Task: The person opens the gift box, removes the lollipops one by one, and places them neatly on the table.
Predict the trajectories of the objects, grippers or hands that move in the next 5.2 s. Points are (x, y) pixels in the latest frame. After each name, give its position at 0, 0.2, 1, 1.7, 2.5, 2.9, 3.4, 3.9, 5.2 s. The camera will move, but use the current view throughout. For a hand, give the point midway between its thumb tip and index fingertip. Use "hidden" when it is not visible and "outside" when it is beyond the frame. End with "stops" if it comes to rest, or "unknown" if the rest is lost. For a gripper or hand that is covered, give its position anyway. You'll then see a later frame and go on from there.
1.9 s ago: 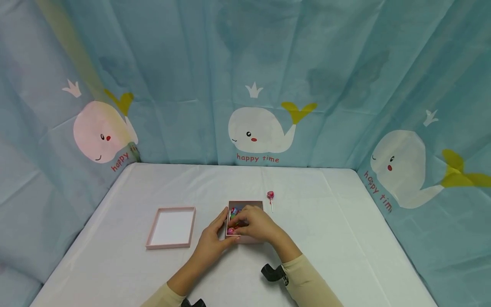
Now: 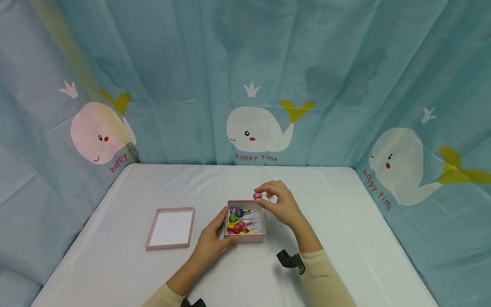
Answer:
pink lollipop: (257, 196) (266, 192) (281, 187) (281, 192) stops
right hand: (250, 197) (259, 192) (276, 186) (276, 191) (277, 191) (278, 189) (277, 188) (268, 188) (234, 215)

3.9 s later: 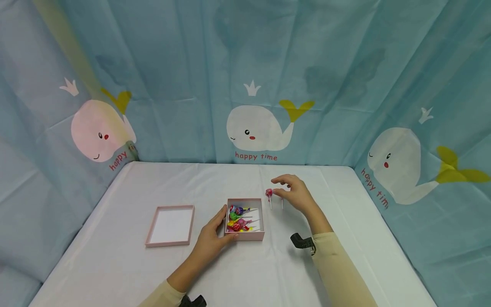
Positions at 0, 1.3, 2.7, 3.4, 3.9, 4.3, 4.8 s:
red lollipop: (236, 228) (236, 228) (236, 227) (236, 227) (236, 224) (238, 214) (245, 204)
right hand: (268, 187) (234, 213) (230, 227) (230, 229) (229, 226) (231, 217) (239, 206)

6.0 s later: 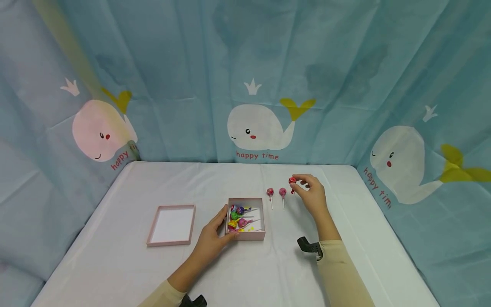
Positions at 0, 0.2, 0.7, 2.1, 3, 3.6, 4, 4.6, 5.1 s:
red lollipop: (292, 181) (294, 183) (294, 189) stops
right hand: (287, 181) (289, 183) (290, 189) (291, 190) (291, 186) (271, 188) (252, 199) (235, 218) (229, 226)

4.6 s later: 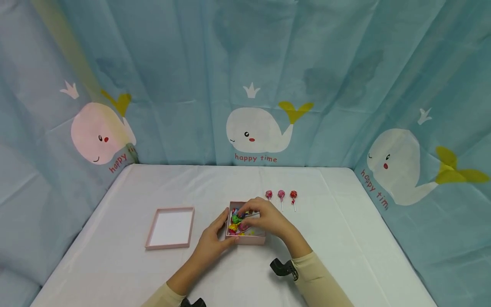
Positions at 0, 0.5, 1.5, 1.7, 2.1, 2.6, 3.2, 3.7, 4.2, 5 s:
pink lollipop: (232, 233) (232, 233) hidden hidden hidden hidden (232, 231) (232, 230) (233, 226) (251, 205)
right hand: (235, 220) (229, 228) (227, 238) (226, 238) (226, 240) (226, 240) (227, 240) (226, 238) (225, 228) (244, 207)

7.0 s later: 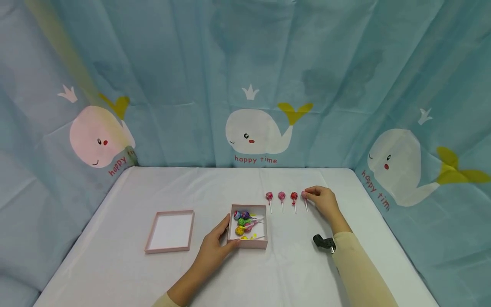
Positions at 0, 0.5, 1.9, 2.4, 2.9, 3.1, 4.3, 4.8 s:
right hand: (301, 193) (300, 195) (298, 191) (283, 194) (264, 199) (256, 203) (235, 230) (233, 234)

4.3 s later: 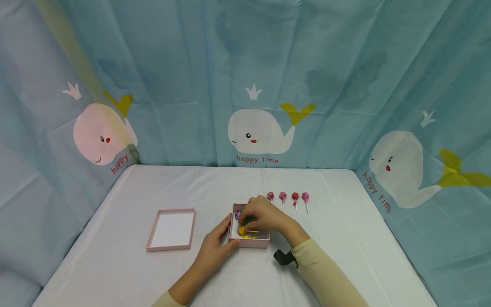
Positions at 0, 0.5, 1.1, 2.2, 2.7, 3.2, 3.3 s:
yellow lollipop: (241, 230) (243, 233) (243, 233) (247, 218) (257, 214) (275, 201) (280, 200)
right hand: (236, 229) (235, 233) (235, 235) (239, 221) (250, 216) (268, 203) (274, 200)

